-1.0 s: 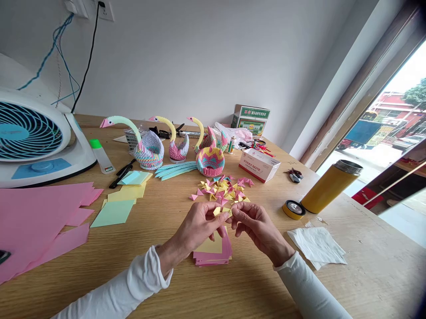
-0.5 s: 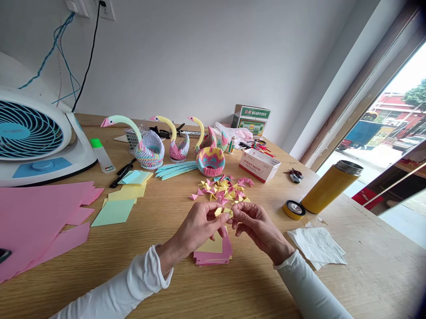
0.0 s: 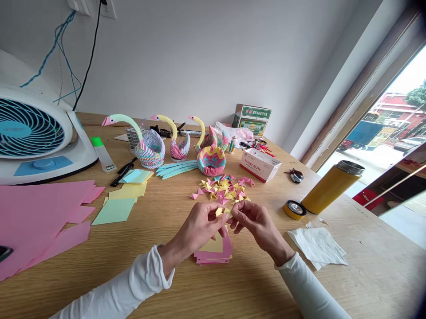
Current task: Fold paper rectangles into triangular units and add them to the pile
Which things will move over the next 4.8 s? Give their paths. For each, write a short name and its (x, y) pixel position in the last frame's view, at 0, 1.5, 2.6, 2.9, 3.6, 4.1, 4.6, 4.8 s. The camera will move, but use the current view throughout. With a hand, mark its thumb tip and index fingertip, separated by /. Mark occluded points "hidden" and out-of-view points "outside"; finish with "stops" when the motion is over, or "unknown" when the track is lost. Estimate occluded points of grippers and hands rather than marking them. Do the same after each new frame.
folded yellow paper: (223, 212) (226, 209) (228, 214) (228, 213) (226, 216) (226, 216) (231, 213) (231, 211)
left hand: (236, 214)/(232, 222) (238, 213)/(235, 213) (237, 214)/(235, 217) (236, 213)/(234, 217) (233, 211)/(231, 212) (231, 210)/(231, 211) (234, 214)/(235, 214) (237, 209)/(231, 212)
right hand: (233, 211)/(232, 218) (236, 209)/(235, 208) (236, 214)/(235, 211) (236, 215)/(237, 204) (233, 212)/(235, 203) (234, 210)/(239, 197) (237, 209)/(245, 200) (236, 209)/(244, 202)

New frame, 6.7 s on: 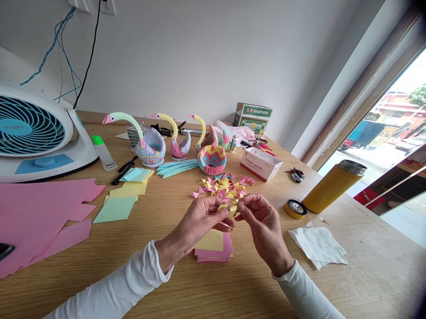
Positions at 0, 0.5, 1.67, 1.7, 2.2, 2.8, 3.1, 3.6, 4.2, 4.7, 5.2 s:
right hand: (240, 206)/(243, 203) (241, 207)/(243, 206) (242, 208)/(245, 206) (242, 208)/(245, 206) (240, 207)/(246, 210) (234, 210)/(231, 207) (235, 208)/(235, 210) (234, 209)/(233, 211) (235, 211)/(234, 214) (236, 215)/(230, 215) (237, 215)/(229, 212)

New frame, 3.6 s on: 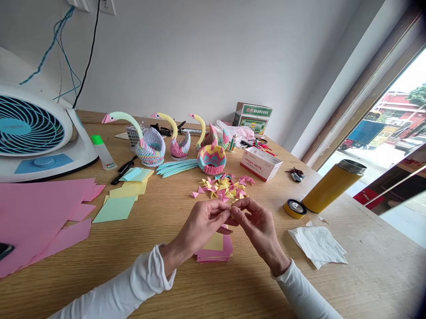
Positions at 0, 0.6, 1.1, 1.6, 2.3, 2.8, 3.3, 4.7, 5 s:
left hand: (239, 211)/(239, 214) (238, 210)/(237, 214) (238, 210)/(236, 212) (235, 206)/(236, 209) (235, 203)/(235, 207) (238, 209)/(235, 212) (238, 209)/(234, 213) (232, 207)/(230, 204) (231, 208)/(229, 203)

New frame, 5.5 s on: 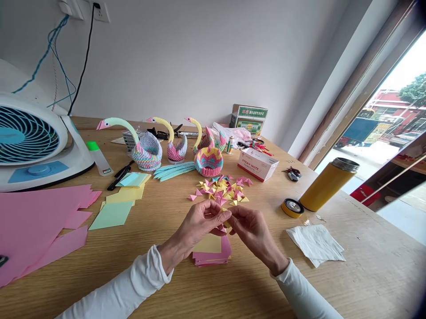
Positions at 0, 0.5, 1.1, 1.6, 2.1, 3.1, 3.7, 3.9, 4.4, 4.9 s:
folded yellow paper: (227, 218) (223, 217) (219, 217) (222, 215) (224, 216) (226, 214) (230, 210) (227, 208) stops
left hand: (232, 212)/(224, 215) (229, 218)/(225, 213) (224, 218)/(221, 211) (224, 219)/(227, 211) (225, 217)/(233, 214) (226, 208)/(227, 213) (230, 211)/(232, 215) (230, 213)/(230, 214) (229, 211)/(228, 211) (229, 207)/(226, 206)
right hand: (226, 214)/(221, 221) (227, 217)/(224, 223) (224, 218)/(221, 222) (231, 216)/(226, 219) (231, 216)/(223, 217) (231, 212)/(223, 206) (235, 208)/(229, 201) (235, 213)/(226, 202) (233, 213)/(232, 213) (229, 214)/(225, 214)

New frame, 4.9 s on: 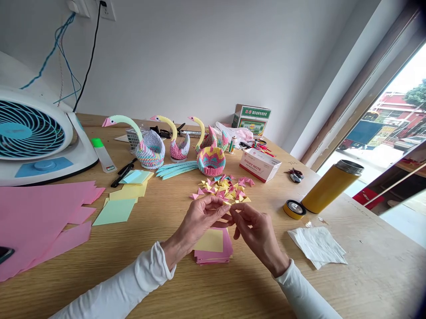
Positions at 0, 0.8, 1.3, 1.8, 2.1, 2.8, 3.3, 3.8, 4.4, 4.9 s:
folded yellow paper: (228, 206) (231, 219) (229, 219) (228, 220) (232, 218) (234, 215) (234, 213) (235, 215) (230, 206) (230, 210)
left hand: (232, 206)/(229, 206) (237, 215)/(236, 219) (234, 218)/(239, 220) (230, 220)/(236, 227) (235, 217)/(239, 218) (236, 213)/(234, 219) (236, 211)/(234, 216) (236, 214)/(234, 218) (229, 204)/(226, 210) (233, 207)/(231, 208)

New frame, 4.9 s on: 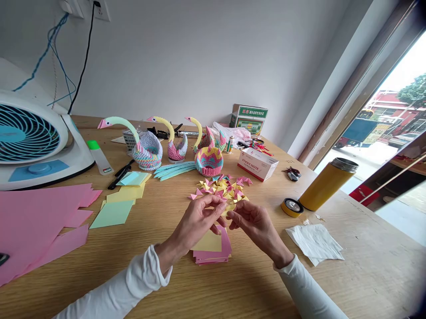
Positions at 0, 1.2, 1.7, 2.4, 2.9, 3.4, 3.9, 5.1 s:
folded yellow paper: (228, 209) (228, 218) (228, 217) (230, 218) (229, 219) (230, 221) (229, 213) (229, 213)
left hand: (231, 206)/(228, 208) (230, 209)/(228, 217) (230, 212)/(227, 218) (231, 213)/(229, 225) (231, 213)/(232, 217) (232, 214)/(232, 221) (237, 218)/(231, 215) (236, 221)/(235, 217)
right hand: (229, 215)/(230, 217) (233, 215)/(224, 209) (233, 212)/(225, 207) (232, 212)/(229, 219) (233, 211)/(230, 212) (234, 214)/(234, 217) (233, 212)/(231, 211) (232, 212)/(231, 212)

